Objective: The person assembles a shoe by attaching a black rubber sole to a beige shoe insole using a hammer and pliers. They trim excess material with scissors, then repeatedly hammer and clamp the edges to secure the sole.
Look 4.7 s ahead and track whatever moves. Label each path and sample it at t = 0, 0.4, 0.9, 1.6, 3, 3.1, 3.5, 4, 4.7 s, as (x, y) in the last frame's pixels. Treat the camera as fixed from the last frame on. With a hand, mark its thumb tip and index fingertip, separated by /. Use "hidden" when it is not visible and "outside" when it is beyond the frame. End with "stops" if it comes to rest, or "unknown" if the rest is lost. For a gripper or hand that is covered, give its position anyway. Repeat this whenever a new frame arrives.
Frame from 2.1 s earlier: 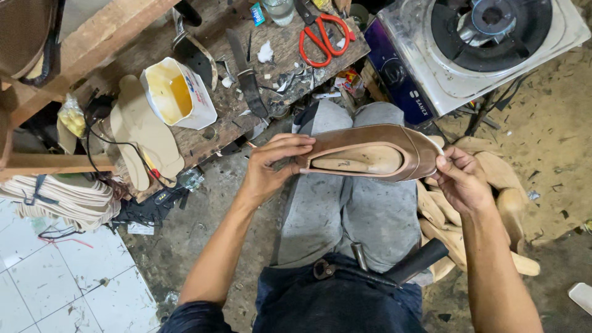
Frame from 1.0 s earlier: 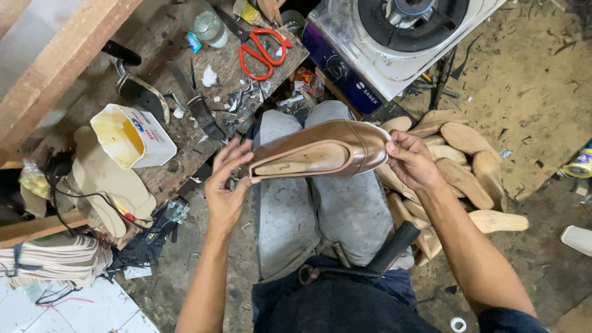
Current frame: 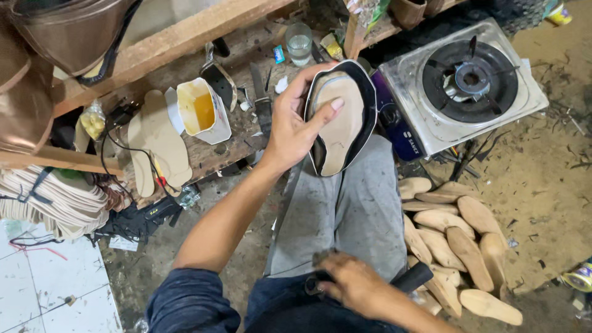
brown leather shoe on a wooden last: (340, 116) (352, 119) (363, 120) (392, 176) (384, 134) (380, 139) (378, 129) (378, 137) (372, 144)
black metal pincer pliers: (319, 285) (323, 284) (323, 281) (442, 228) (412, 147) (406, 150) (419, 133) (430, 153) (406, 172)
left hand: (341, 102)/(335, 67) (349, 109)/(347, 74) (360, 111)/(360, 77) (393, 182)/(410, 156) (386, 143)/(397, 97) (381, 137)/(398, 102) (377, 121)/(395, 88) (381, 130)/(398, 100) (373, 138)/(396, 111)
right hand: (319, 288)/(315, 268) (315, 295)/(317, 272) (321, 294)/(328, 276) (431, 244)/(418, 227) (389, 164)/(403, 159) (387, 165)/(401, 164) (396, 152)/(409, 137) (398, 166)/(408, 145) (373, 173)/(391, 169)

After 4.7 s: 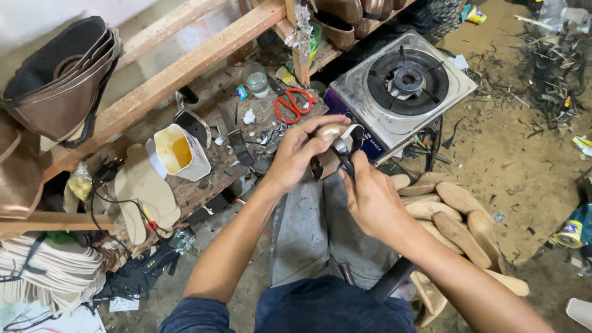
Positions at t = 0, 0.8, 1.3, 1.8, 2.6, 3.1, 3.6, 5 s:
brown leather shoe on a wooden last: (331, 150) (333, 211) (335, 217) (337, 216) (328, 220) (366, 173) (355, 182) (335, 152)
black metal pincer pliers: (345, 159) (353, 177) (334, 170) (352, 173) (325, 285) stops
left hand: (330, 145)/(344, 118) (328, 180)/(321, 145) (339, 194)/(343, 169) (341, 196)/(344, 172) (328, 201)/(323, 175) (307, 165)/(316, 148) (325, 168)/(308, 136) (326, 157)/(323, 141)
right hand: (340, 176)/(354, 168) (358, 188)/(360, 194) (348, 195)/(353, 185) (361, 201)/(363, 190) (365, 244)/(359, 237) (397, 219)/(382, 196) (391, 216)/(371, 206) (379, 209)/(379, 173)

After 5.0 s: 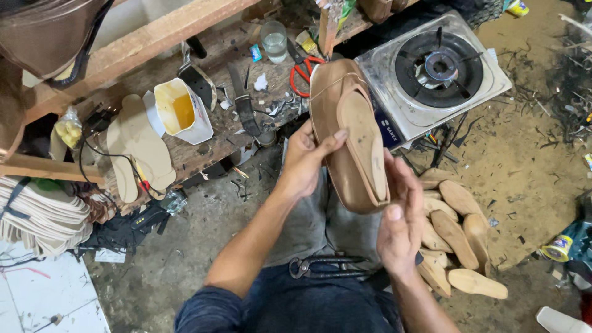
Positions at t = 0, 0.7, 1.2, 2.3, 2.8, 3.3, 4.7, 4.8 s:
brown leather shoe on a wooden last: (350, 135) (339, 158) (338, 244) (326, 165) (366, 88) (348, 108) (337, 246) (335, 252)
left hand: (340, 139)/(338, 121) (326, 164)/(330, 143) (317, 231)/(317, 212) (272, 162)/(314, 142) (321, 102)/(320, 70) (310, 120)/(306, 96) (325, 241)/(324, 208) (317, 225)/(320, 213)
right hand: (391, 204)/(397, 165) (387, 191)/(382, 171) (370, 230)/(372, 227) (372, 220)/(389, 185) (429, 58)/(406, 64) (400, 75)/(383, 83) (374, 226)/(376, 220) (371, 230)/(376, 227)

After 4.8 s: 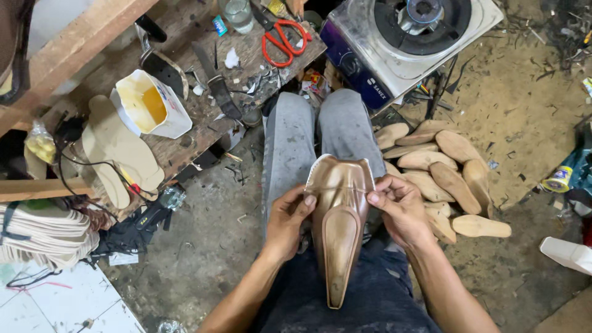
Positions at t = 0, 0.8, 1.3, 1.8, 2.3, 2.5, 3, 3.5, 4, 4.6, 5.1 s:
brown leather shoe on a wooden last: (338, 222) (332, 224) (317, 97) (320, 110) (320, 109) (316, 114) (319, 123) (319, 117) (317, 117) (318, 117) (319, 112)
black metal pincer pliers: hidden hidden (310, 237) (321, 210) (375, 147) (365, 141) (368, 141) (361, 130) (369, 136) (375, 106) (365, 108)
left hand: (315, 199)/(317, 186) (298, 194)/(360, 194) (338, 125)/(319, 87) (330, 118)/(328, 85) (336, 112)/(336, 85) (338, 115)/(336, 87) (337, 137)/(345, 104) (331, 119)/(343, 90) (353, 101)/(350, 88) (349, 120)/(354, 87) (350, 111)/(357, 79)
right hand: (370, 195)/(375, 191) (363, 191)/(366, 187) (319, 238)/(317, 223) (321, 212)/(325, 203) (364, 154)/(367, 149) (359, 155)/(356, 146) (364, 159)/(376, 153) (358, 144)/(369, 139) (363, 149)/(374, 144) (367, 114)/(365, 115) (366, 113)/(363, 119)

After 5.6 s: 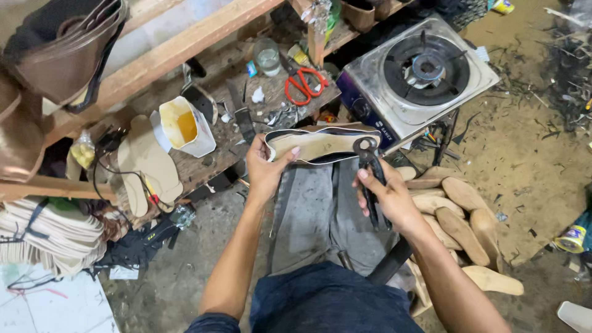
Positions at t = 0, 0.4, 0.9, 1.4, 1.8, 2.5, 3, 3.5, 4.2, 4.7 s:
brown leather shoe on a wooden last: (322, 145) (332, 148) (335, 146) (333, 144) (336, 145) (336, 141) (342, 178) (328, 141) (420, 121) (480, 40)
black metal pincer pliers: (372, 174) (335, 188) (330, 179) (318, 171) (321, 170) (314, 169) (314, 243) stops
left hand: (300, 147)/(282, 135) (304, 173)/(302, 150) (304, 170)/(303, 150) (298, 165)/(297, 142) (306, 152)/(307, 138) (302, 165)/(304, 136) (295, 180)/(307, 162) (323, 160)/(326, 150) (320, 176)/(330, 160) (326, 175)/(336, 160)
right hand: (360, 172)/(361, 176) (332, 202)/(328, 197) (326, 189)/(336, 187) (319, 185)/(328, 181) (328, 188)/(332, 179) (314, 181)/(322, 177) (368, 169)/(366, 156) (334, 209)/(344, 188) (435, 140)/(426, 131) (465, 70)/(456, 49)

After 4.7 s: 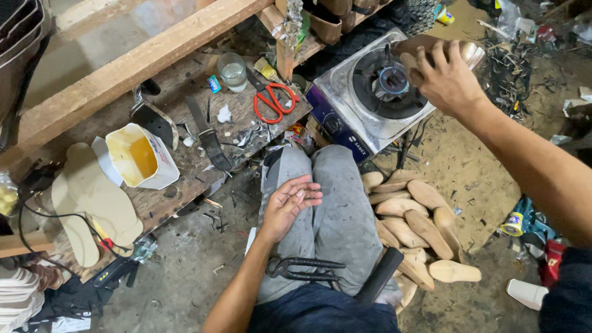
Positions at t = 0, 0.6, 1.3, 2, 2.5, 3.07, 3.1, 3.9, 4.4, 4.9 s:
brown leather shoe on a wooden last: (438, 56) (433, 67) (295, 187) (317, 175) (328, 163) (321, 174) (322, 174) (323, 177) (332, 171) (322, 176)
black metal pincer pliers: (302, 268) (302, 268) (302, 268) (343, 278) (419, 168) (409, 152) (408, 151) (412, 198) (377, 191) (413, 200)
left hand: (302, 192)/(311, 175) (295, 190)/(304, 173) (282, 161)/(280, 148) (330, 161)/(327, 127) (353, 156)/(353, 128) (346, 163)/(351, 140) (347, 164)/(351, 141) (347, 171)/(351, 149) (346, 179)/(356, 145) (349, 177)/(363, 149)
right hand: (426, 83)/(416, 63) (438, 52)/(453, 47) (335, 217)/(320, 218) (328, 276)/(331, 263) (377, 177)/(393, 180) (365, 159)/(377, 153) (365, 160)/(378, 153) (391, 203)/(380, 205) (359, 194)/(347, 199) (375, 191)/(371, 204)

